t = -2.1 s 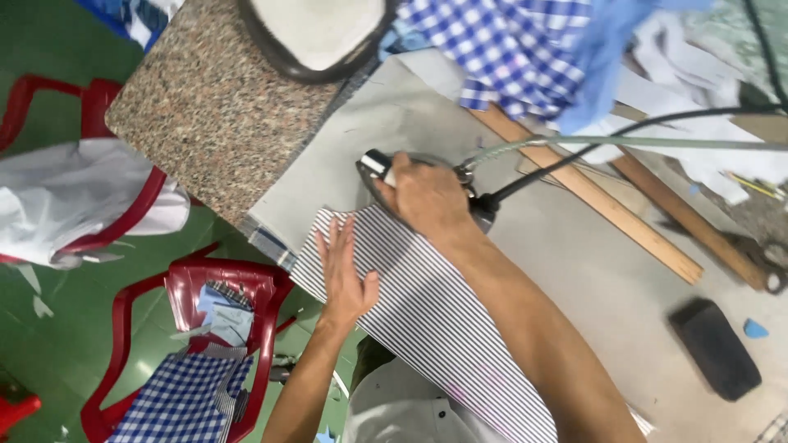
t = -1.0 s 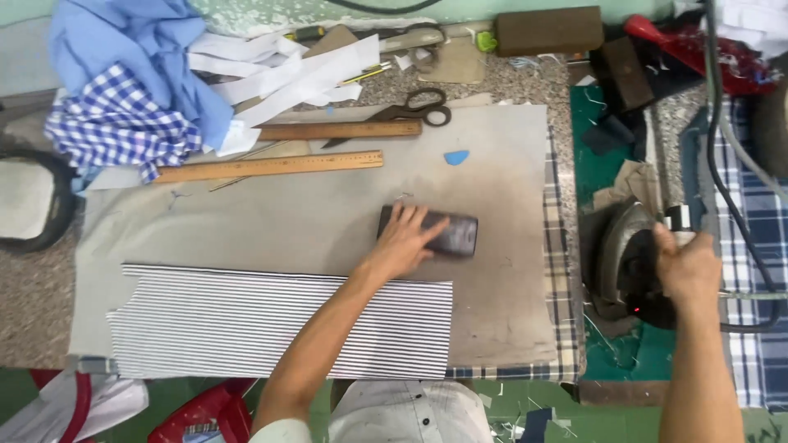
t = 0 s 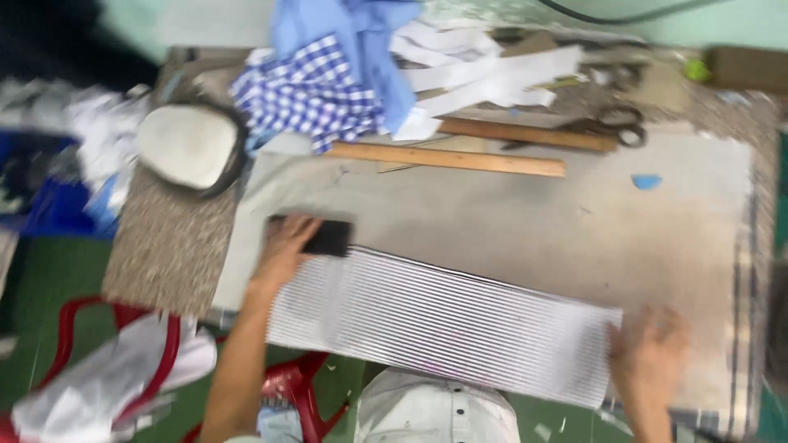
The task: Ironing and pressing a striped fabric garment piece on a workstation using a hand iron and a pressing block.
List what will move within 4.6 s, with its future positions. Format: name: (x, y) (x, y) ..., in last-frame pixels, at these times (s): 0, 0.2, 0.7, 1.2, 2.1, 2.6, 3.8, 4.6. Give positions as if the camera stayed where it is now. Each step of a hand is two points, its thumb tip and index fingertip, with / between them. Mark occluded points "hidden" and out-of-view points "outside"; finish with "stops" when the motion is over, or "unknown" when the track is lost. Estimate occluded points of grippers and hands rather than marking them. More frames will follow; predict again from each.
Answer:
steam iron: outside outside outside outside outside outside (628, 289) (610, 305)
black pressing block: (310, 236) (296, 230) (502, 277) (624, 307) (364, 189) (332, 164) stops
left hand: (314, 257)/(320, 220) (295, 251)/(304, 214) (485, 296)/(506, 267) (594, 325)/(619, 300) (359, 212)/(363, 178) (560, 336)/(548, 294) (514, 309)/(493, 280) (384, 206)/(359, 185)
right hand: (612, 326)/(651, 308) (547, 320)/(574, 302) (590, 330)/(604, 310) outside (668, 431)/(677, 415) outside (603, 300)/(607, 274) (578, 313)/(591, 296)

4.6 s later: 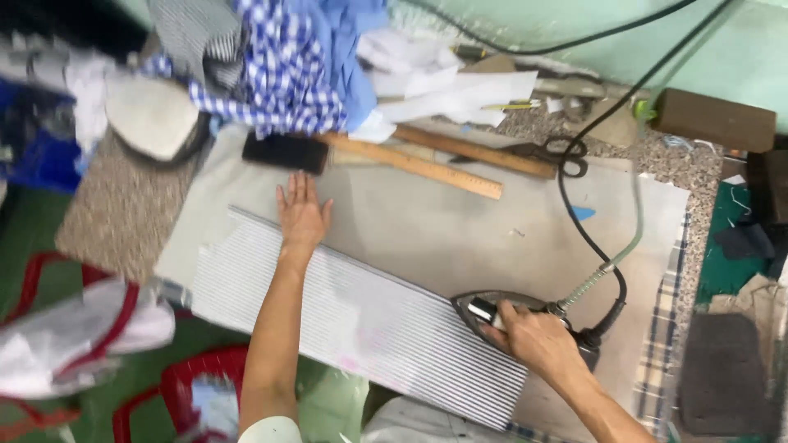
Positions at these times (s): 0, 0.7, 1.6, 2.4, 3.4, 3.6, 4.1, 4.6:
steam iron: (520, 326) (523, 328) (585, 367) (748, 388) (739, 392) stops
black pressing block: (286, 151) (330, 197) (457, 305) (522, 336) (375, 153) stops
striped fabric garment piece: (359, 320) (359, 320) (359, 320) (359, 320) (359, 320) (359, 320) (381, 330) outside
left hand: (331, 200)/(310, 177) (345, 211)/(345, 176) (463, 330)/(489, 311) (538, 369)/(560, 345) (379, 197)/(392, 175) (303, 238)/(305, 213) (269, 330)/(276, 328) (360, 406)/(364, 371)
right hand: (487, 329)/(505, 315) (496, 334)/(508, 319) (570, 366)/(574, 348) (723, 428)/outside outside (442, 434)/outside (282, 336)/(284, 330) outside

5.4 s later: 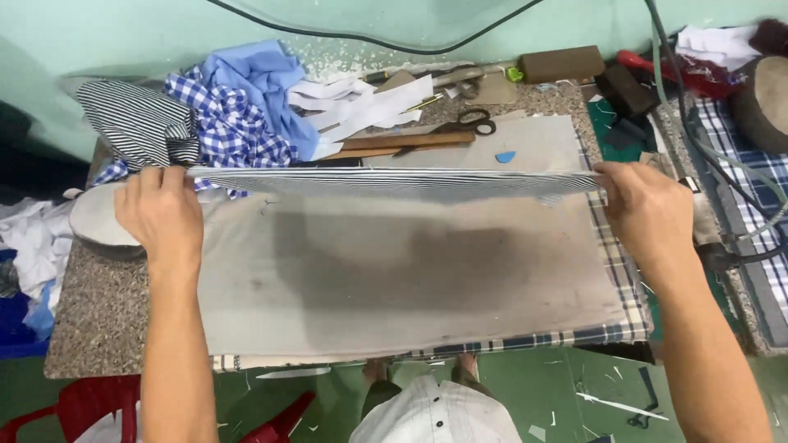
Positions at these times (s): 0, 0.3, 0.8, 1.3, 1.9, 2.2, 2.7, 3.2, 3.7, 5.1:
steam iron: (696, 228) (696, 228) (696, 228) (696, 228) (696, 228) (696, 228) (696, 228) (696, 228) (696, 228) (675, 237)
striped fabric garment piece: (396, 182) (399, 212) (389, 261) (388, 256) (372, 263) stops
left hand: (179, 179)/(180, 175) (215, 276)/(220, 259) (264, 330)/(264, 326) (262, 314)/(251, 310) (519, 339)/(502, 307) (533, 327)/(506, 298) (537, 322)/(508, 296) (537, 324)/(507, 297) (536, 325)/(507, 298) (527, 328)/(507, 301)
right hand: (602, 171)/(600, 170) (581, 258)/(552, 250) (525, 318)/(515, 314) (519, 296)/(521, 283) (512, 298)/(516, 278) (530, 302)/(527, 284) (534, 292)/(530, 279) (532, 294)/(530, 282) (536, 297)/(531, 284) (684, 216)/(698, 211)

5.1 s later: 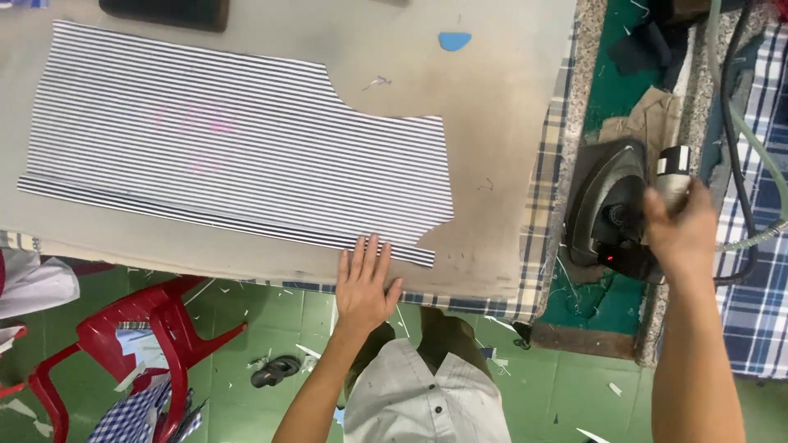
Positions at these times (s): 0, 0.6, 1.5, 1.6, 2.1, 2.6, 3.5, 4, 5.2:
steam iron: (625, 212) (480, 266) (438, 265) (425, 263) (372, 254) (375, 252) (289, 234) stops
left hand: (402, 278)/(388, 243) (402, 276)/(387, 239) (334, 260)/(315, 225) (334, 260)/(315, 226) (241, 238)/(231, 206) (269, 256)/(251, 222) (208, 238)/(200, 207) (178, 210)/(167, 202) (170, 202)/(163, 203)
right hand: (648, 190)/(671, 187) (453, 291)/(468, 251) (408, 295)/(431, 262) (395, 293)/(420, 261) (341, 275)/(368, 249) (353, 284)/(370, 238) (264, 257)/(287, 227) (264, 260)/(292, 224) (269, 262)/(285, 224)

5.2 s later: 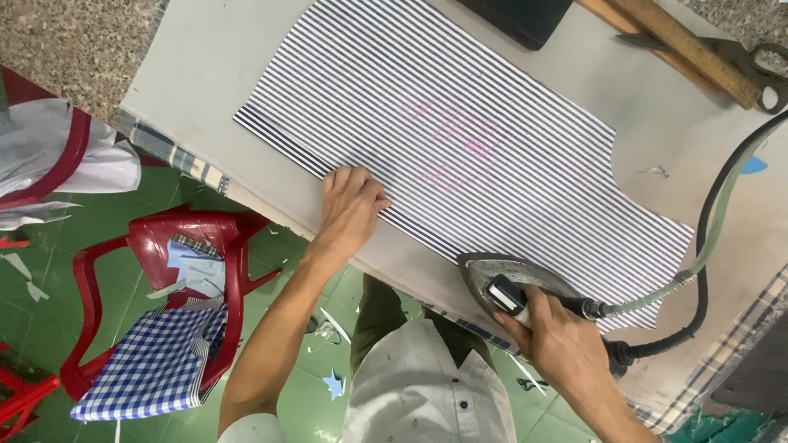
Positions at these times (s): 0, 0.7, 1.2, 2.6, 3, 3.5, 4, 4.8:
steam iron: (529, 303) (458, 256) (459, 254) (408, 221) (407, 221) (394, 212) (350, 186) (355, 186)
left hand: (391, 201)/(380, 197) (371, 186)/(361, 173) (353, 217)/(343, 171) (299, 191)/(283, 145) (305, 191)/(292, 135) (298, 179)/(284, 128) (238, 149)/(211, 106) (273, 170)/(261, 116)
right hand: (500, 320)/(527, 288) (428, 268)/(454, 243) (425, 270)/(450, 232) (371, 237)/(408, 208) (372, 238)/(406, 207) (359, 232)/(394, 198) (315, 196)/(349, 176) (319, 204)/(357, 172)

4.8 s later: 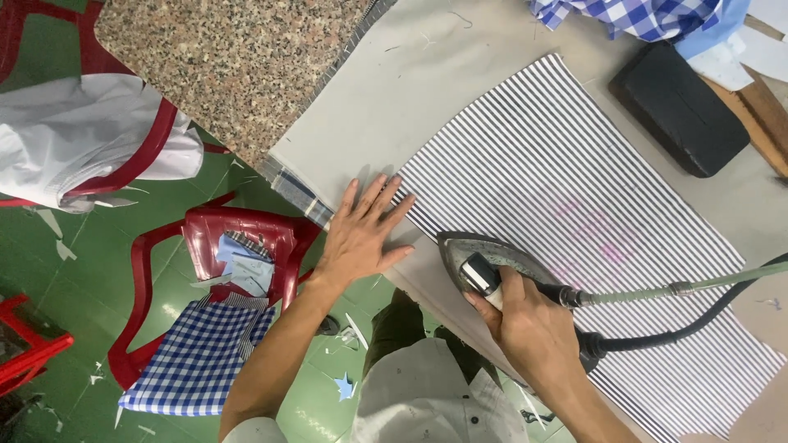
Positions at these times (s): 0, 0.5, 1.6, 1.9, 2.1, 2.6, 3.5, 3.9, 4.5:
steam iron: (510, 290) (496, 279) (468, 255) (490, 259) (461, 237) (440, 226) outside outside outside
black pressing block: (681, 108) (681, 108) (678, 117) (664, 127) (672, 63) (309, 146) (538, 319) (600, 378) outside
left hand: (416, 248)/(413, 193) (414, 244)/(412, 191) (634, 138)/(694, 117) (634, 148)/(698, 126) (607, 118)/(668, 37) (308, 175)/(293, 130) (529, 348)/(574, 331) (591, 404)/(636, 390) outside
right hand: (471, 302)/(507, 272) (456, 293)/(494, 260) (414, 247)/(420, 256) (424, 241)/(427, 245) (404, 240)/(429, 219) (397, 222)/(433, 214) outside/(668, 424) outside outside

